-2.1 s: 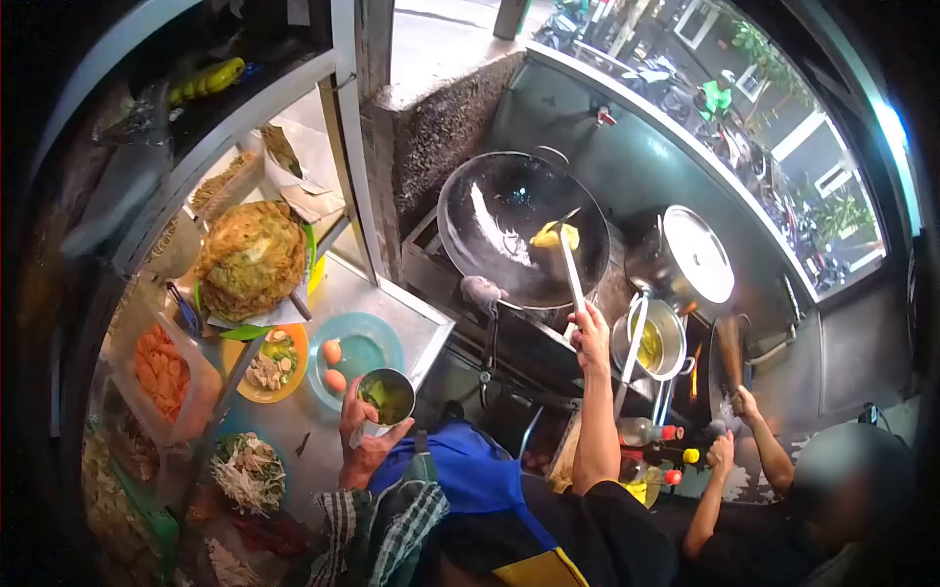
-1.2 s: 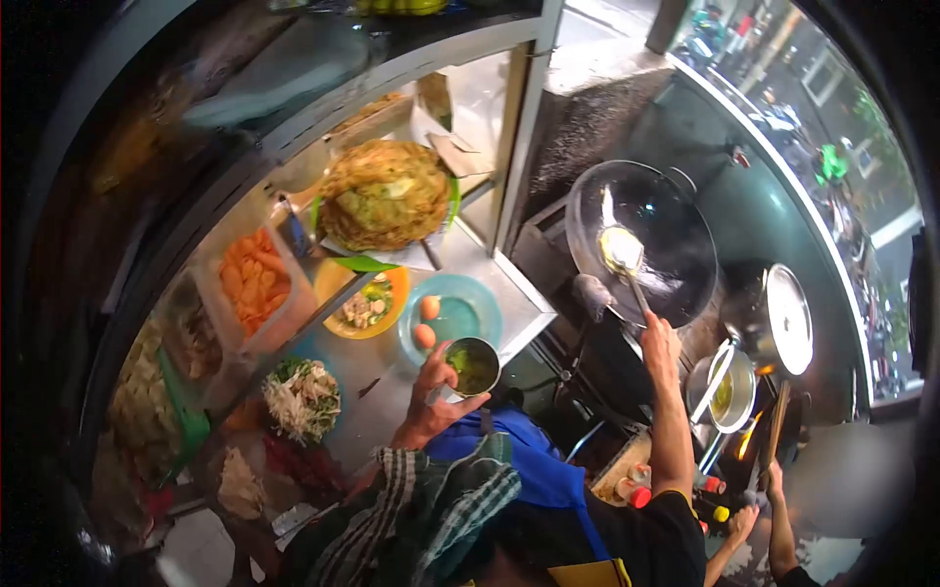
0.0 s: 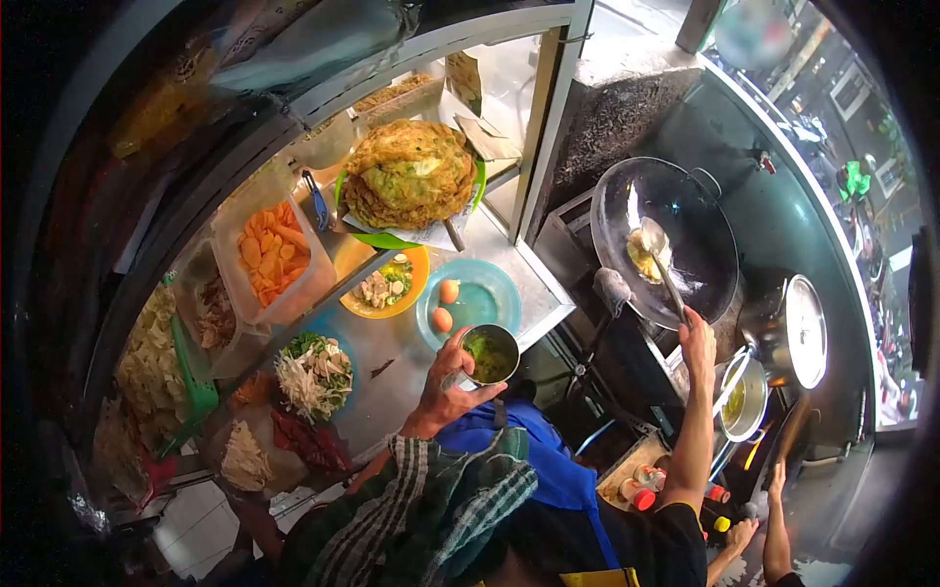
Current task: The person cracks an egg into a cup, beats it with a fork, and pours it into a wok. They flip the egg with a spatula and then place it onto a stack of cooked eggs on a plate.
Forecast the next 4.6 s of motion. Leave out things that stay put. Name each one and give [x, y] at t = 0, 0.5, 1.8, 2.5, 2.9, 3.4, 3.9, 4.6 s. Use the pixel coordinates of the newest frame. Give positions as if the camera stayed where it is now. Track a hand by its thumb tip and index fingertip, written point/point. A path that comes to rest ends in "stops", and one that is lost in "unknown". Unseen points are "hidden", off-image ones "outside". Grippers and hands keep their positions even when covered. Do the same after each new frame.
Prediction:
small steel cup: [488, 355] [486, 357] [484, 354] [492, 353] [489, 348] [487, 347] [493, 345] [540, 341]
long metal spatula: [668, 282] [659, 291] [692, 304] [670, 275] [709, 303] [681, 292] [654, 282] [668, 303]
small golden omelette: [648, 252] [648, 252] [656, 256] [659, 232] [687, 265] [649, 245] [638, 240] [654, 245]
left hand: [502, 387]/[473, 364] [500, 388]/[471, 367] [500, 385]/[470, 366] [507, 387]/[476, 365] [501, 382]/[473, 358] [501, 380]/[472, 362] [504, 377]/[476, 354] [542, 376]/[527, 347]
right hand: [684, 325]/[688, 304] [673, 332]/[671, 314] [729, 313]/[723, 297] [678, 304]/[683, 291] [704, 345]/[707, 336] [684, 328]/[693, 313] [636, 324]/[642, 312] [560, 363]/[554, 328]

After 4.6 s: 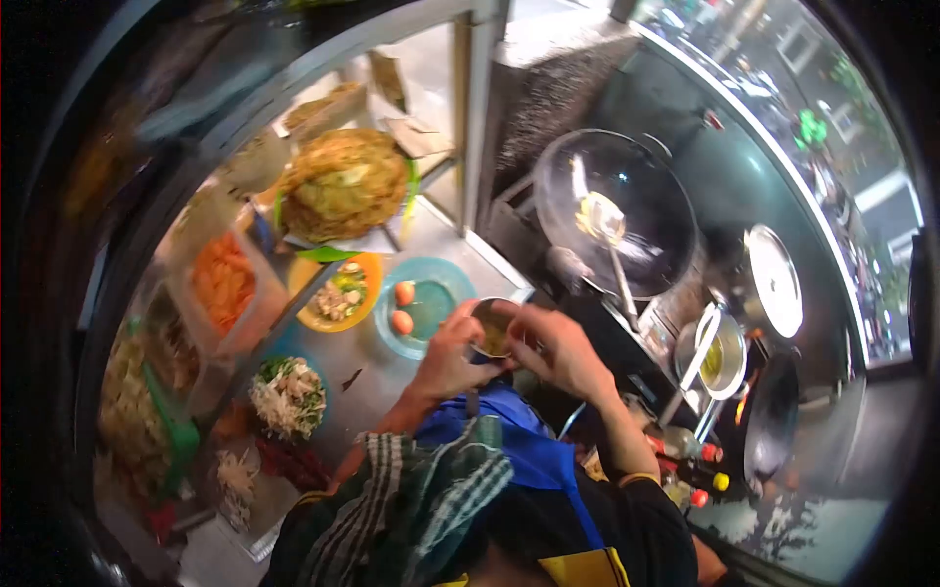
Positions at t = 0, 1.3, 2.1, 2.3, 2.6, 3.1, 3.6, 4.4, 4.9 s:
small steel cup: [495, 329] [452, 332] [463, 311] [459, 313] [473, 292] [556, 221] [614, 195] [611, 194] [628, 181]
long metal spatula: [620, 274] [620, 274] [637, 263] [634, 268] [607, 249] [607, 240] [612, 242] stops
small golden omelette: [596, 217] [596, 217] [607, 217] [607, 215] [575, 191] [585, 185] [600, 170] [608, 181] [609, 177]
metal fork: hidden hidden [422, 316] [419, 315] [434, 296] [524, 215] hidden hidden [646, 226]
left hand: [503, 364]/[483, 337] [468, 362]/[436, 344] [479, 346]/[443, 320] [473, 344]/[437, 319] [487, 327]/[451, 298] [557, 256]/[544, 215] [602, 216]/[616, 187] [612, 213]/[627, 210] [639, 202]/[644, 198]
right hand: [516, 349]/[504, 314] [539, 352]/[542, 348] [643, 300]/[650, 281] [639, 303]/[647, 284] [619, 289]/[622, 271] [610, 286]/[616, 266] [607, 289]/[612, 274] stops

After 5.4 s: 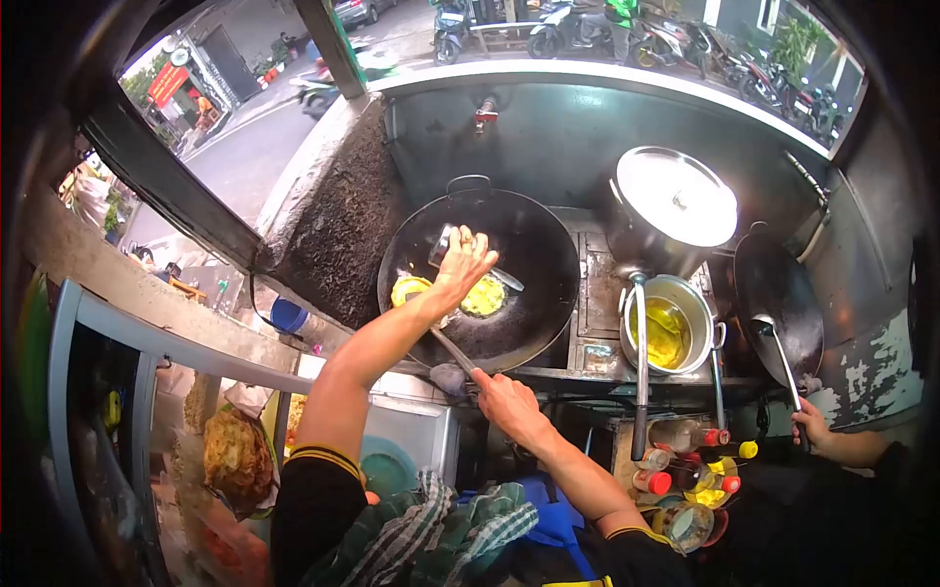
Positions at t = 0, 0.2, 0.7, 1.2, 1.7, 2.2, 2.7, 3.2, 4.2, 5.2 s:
small steel cup: [451, 248] [438, 222] [459, 276] [412, 305] [368, 483] [363, 489] [359, 499] [359, 529] [363, 570] [353, 572]
long metal spatula: [452, 349] [452, 350] [454, 349] [450, 353] [441, 344] [447, 349] [465, 277] [489, 305] [210, 492] [196, 478]
small golden omelette: [410, 291] [409, 293] [406, 298] [408, 301] [411, 305] [410, 305] [429, 243] [410, 276] [216, 451] [213, 446]
metal fork: [504, 277] [499, 259] [474, 258] [413, 371] [347, 502] [342, 509] [342, 519] [351, 545] [360, 583] outside
left hand: [481, 261]/[484, 252] [474, 239]/[475, 229] [462, 288]/[460, 264] [438, 323]/[396, 308] [400, 496]/[357, 496] [395, 502]/[353, 501] [396, 511]/[353, 508] [394, 539]/[351, 537] [399, 573]/[361, 574] [392, 577]/[354, 578]
right hand: [485, 398]/[481, 381] [484, 394]/[482, 380] [485, 393]/[483, 380] [475, 385]/[473, 362] [475, 363]/[465, 342] [494, 362]/[485, 337] [515, 304]/[498, 286] [596, 328]/[565, 298] [241, 505]/[204, 497] [216, 483]/[184, 473]

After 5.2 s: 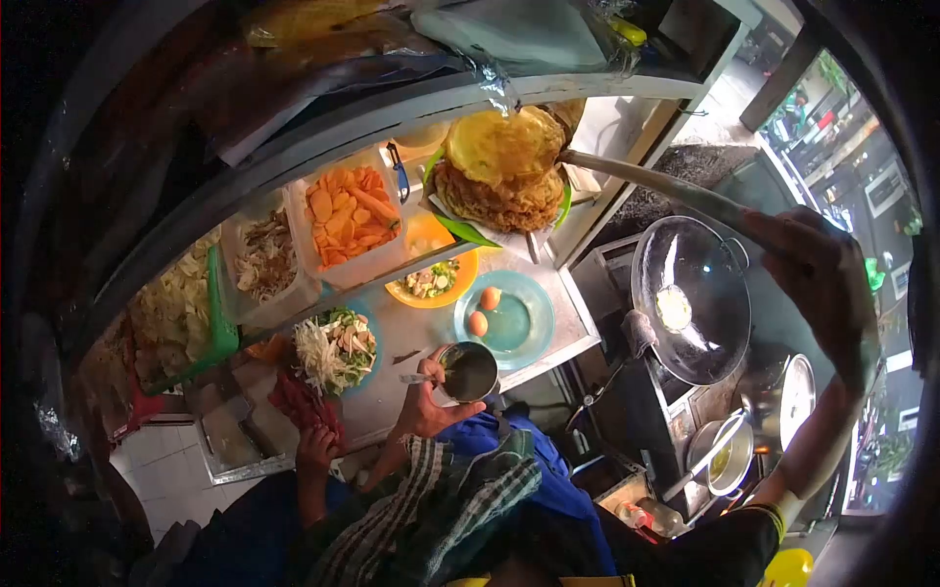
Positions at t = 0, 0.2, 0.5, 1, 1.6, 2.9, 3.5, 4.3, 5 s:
small steel cup: [466, 371] [465, 371] [466, 370] [467, 372] [466, 369] [535, 239] stops
long metal spatula: [654, 181] [658, 182] [665, 178] [690, 155] [640, 214] [730, 375] [707, 373] [708, 404] [702, 386]
left hand: [483, 409]/[447, 375] [483, 406]/[447, 373] [482, 406]/[446, 373] [486, 411]/[446, 375] [484, 407]/[444, 372] [543, 262]/[529, 247] [588, 393]/[577, 395] [583, 421]/[570, 420] [552, 405]/[550, 400]
right hand: [776, 259]/[755, 210] [781, 262]/[756, 213] [781, 261]/[757, 210] [789, 246]/[770, 197] [770, 322]/[754, 267] [752, 410]/[754, 395] [706, 421]/[705, 409] [698, 454]/[698, 441] [690, 432]/[694, 420]

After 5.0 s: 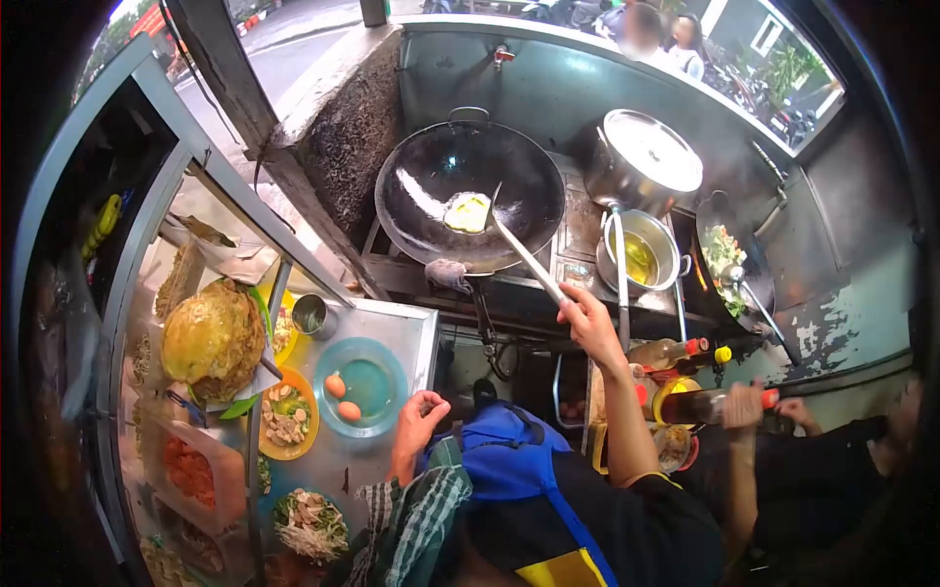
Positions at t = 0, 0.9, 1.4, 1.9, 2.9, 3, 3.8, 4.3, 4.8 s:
long metal spatula: [529, 260] [670, 294] [682, 290] [558, 240] [531, 221] [567, 213] [669, 294] [652, 249] [535, 227]
left hand: [447, 407]/[442, 405] [442, 391]/[443, 384] [440, 398]/[439, 391] [436, 411]/[434, 404] [425, 421]/[423, 415] [431, 420]/[428, 414] [444, 405]/[443, 397] [434, 408]/[435, 400] [418, 419]/[416, 410]
right hand: [562, 304]/[557, 288] [689, 323]/[689, 311] [697, 332]/[701, 314] [607, 282]/[598, 261] [582, 244]/[577, 224] [626, 256]/[621, 231] [694, 324]/[694, 309] [694, 302]/[694, 276] [592, 241]/[578, 232]

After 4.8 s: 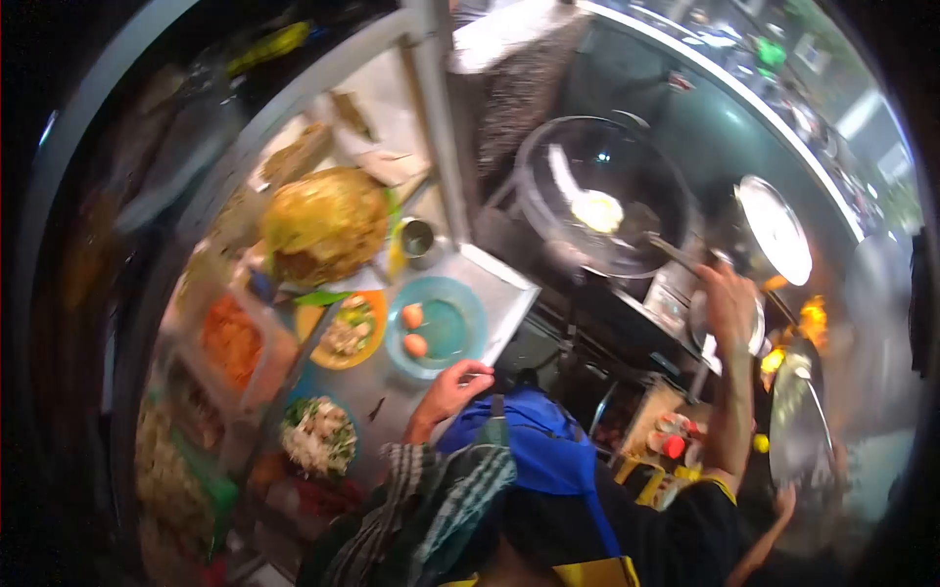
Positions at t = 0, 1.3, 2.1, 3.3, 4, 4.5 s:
long metal spatula: [673, 252] [645, 231] [632, 227] [619, 228] [648, 260] [621, 168]
small pale omelette with scallions: [596, 211] [597, 211] [596, 204] [598, 197] [607, 229] [585, 197]
left hand: [489, 381]/[489, 372] [486, 384]/[486, 376] [489, 382]/[489, 375] [490, 386]/[489, 378] [472, 393]/[472, 386] [473, 384]/[476, 374]
right hand: [715, 288]/[705, 275] [675, 226]/[667, 216] [671, 225]/[663, 218] [627, 247]/[627, 240] [677, 285]/[673, 274] [638, 148]/[639, 153]

